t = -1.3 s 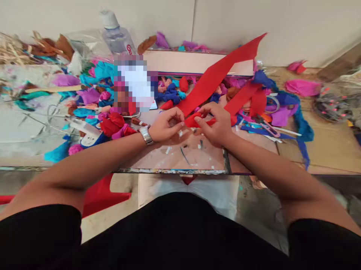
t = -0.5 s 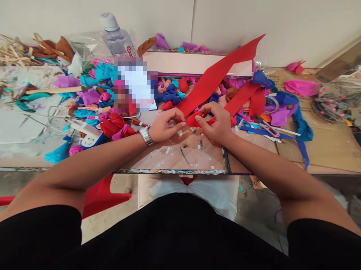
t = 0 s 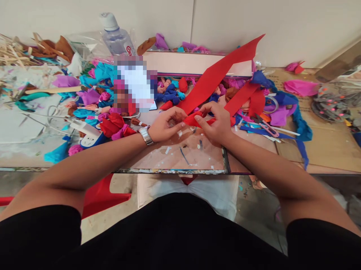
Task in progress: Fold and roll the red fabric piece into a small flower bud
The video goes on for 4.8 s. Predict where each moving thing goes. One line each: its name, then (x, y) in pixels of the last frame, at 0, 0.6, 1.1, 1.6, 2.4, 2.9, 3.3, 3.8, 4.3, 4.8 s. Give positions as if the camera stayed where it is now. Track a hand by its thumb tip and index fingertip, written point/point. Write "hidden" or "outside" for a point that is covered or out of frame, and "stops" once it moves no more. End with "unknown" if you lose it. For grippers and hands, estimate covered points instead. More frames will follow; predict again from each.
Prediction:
red fabric strip with rolled end: (192, 120) (190, 120) (190, 122) (188, 128) (190, 129) (190, 129) (190, 127) (190, 127) (186, 126) (187, 126)
left hand: (186, 124)/(185, 119) (188, 125)/(185, 124) (188, 129)/(179, 131) (184, 124)/(188, 123) (188, 128)/(186, 132) (188, 131)/(187, 129) stops
right hand: (195, 118)/(200, 114) (192, 122)/(198, 118) (194, 119)/(199, 117) (188, 130)/(191, 124) (187, 135)/(184, 125) (186, 137)/(190, 128) (185, 135)/(187, 124) (186, 133)/(186, 123) (189, 129)/(187, 118) (188, 131)/(186, 120)

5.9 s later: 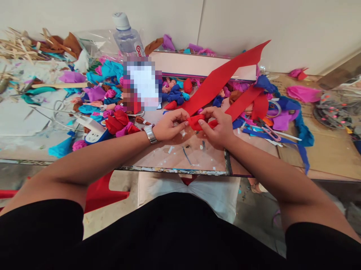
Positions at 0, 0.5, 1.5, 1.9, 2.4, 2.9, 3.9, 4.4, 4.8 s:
left hand: (191, 125)/(188, 123) (187, 123)/(187, 123) (188, 127)/(183, 125) (188, 123)/(184, 122) (188, 123)/(186, 121) (188, 119)/(184, 117) (188, 118)/(186, 119) (189, 123)/(187, 122) (188, 123)/(184, 123)

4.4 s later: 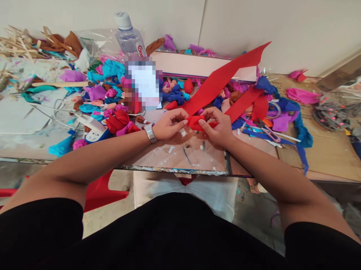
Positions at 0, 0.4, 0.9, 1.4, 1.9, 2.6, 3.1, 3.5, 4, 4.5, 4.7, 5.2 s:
left hand: (190, 123)/(187, 123) (189, 123)/(185, 123) (190, 122)/(186, 124) (189, 119)/(186, 121) (189, 117)/(185, 120) (189, 118)/(188, 118) (189, 115)/(186, 116) (188, 118)/(187, 115) (189, 118)/(186, 117) (188, 117)/(185, 116) (189, 120)/(190, 117) (191, 125)/(190, 119)

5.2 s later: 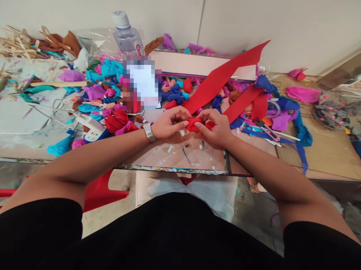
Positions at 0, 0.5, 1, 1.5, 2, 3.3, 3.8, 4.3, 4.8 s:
red fabric strip with rolled end: (192, 124) (192, 124) (191, 126) (191, 127) (190, 127) (191, 126) (191, 126) (191, 127) (189, 131)
right hand: (195, 124)/(198, 119) (194, 125)/(197, 119) (193, 128)/(195, 122) (193, 129)/(194, 122) (192, 130)/(193, 123) (193, 128)/(194, 122) (194, 127)/(196, 121) (193, 127)/(195, 121) (190, 133)/(190, 127)

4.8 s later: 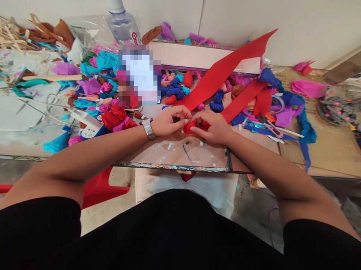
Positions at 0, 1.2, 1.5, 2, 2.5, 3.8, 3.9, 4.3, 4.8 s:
left hand: (191, 122)/(190, 120) (192, 124)/(191, 119) (192, 124)/(190, 120) (190, 124)/(191, 123) (189, 126)/(189, 126) (191, 127)/(192, 123) (191, 127)/(192, 124) (189, 130)/(188, 129) (188, 130)/(189, 128)

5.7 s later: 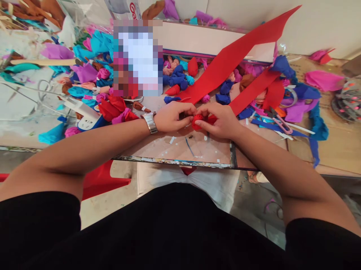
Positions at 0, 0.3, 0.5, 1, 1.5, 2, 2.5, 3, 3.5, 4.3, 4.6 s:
left hand: (193, 121)/(195, 119) (192, 121)/(194, 120) (193, 122)/(194, 120) (192, 123)/(191, 123) stops

